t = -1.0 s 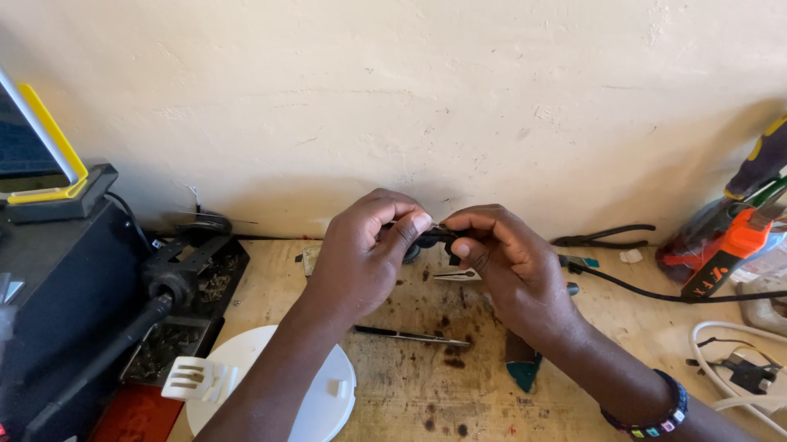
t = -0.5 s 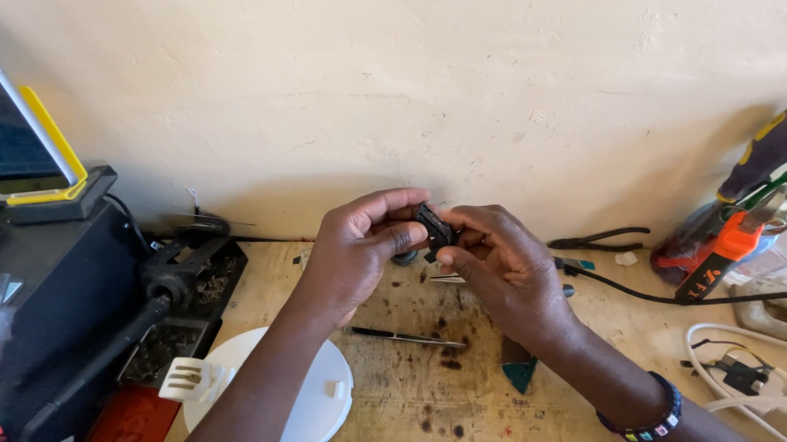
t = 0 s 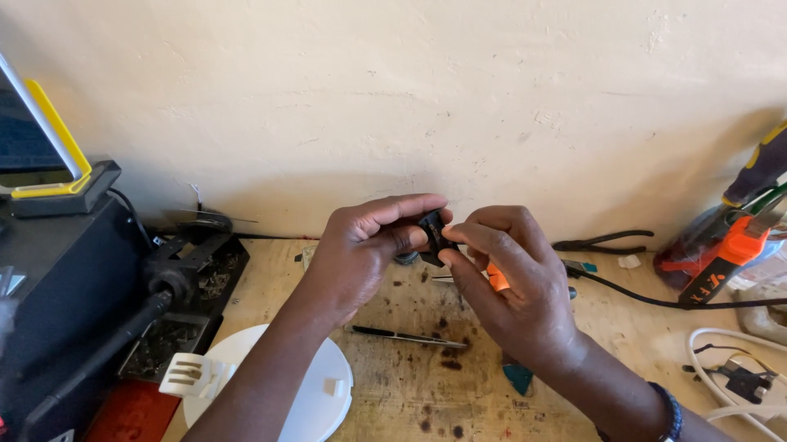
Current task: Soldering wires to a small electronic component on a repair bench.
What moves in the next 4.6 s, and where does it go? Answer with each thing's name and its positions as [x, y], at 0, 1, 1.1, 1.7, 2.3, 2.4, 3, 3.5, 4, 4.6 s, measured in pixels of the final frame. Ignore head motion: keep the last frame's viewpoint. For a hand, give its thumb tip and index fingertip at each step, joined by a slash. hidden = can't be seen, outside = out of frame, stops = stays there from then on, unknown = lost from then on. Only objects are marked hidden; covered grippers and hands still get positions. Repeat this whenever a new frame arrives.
left hand: [421, 234]/[444, 200] [434, 239]/[457, 209] [435, 238]/[456, 207] [437, 235]/[449, 204] [436, 236]/[448, 204] [437, 236]/[448, 205] [433, 238]/[447, 207] [429, 228]/[447, 196] [433, 229]/[444, 197] [431, 229]/[441, 190]
right hand: [450, 255]/[449, 231] [454, 251]/[455, 235] [459, 246]/[460, 235] [464, 240]/[458, 232] [457, 242]/[449, 232] [455, 244]/[449, 232] [457, 242]/[446, 237] [477, 226]/[480, 214] [450, 242]/[436, 219] [458, 241]/[438, 208]

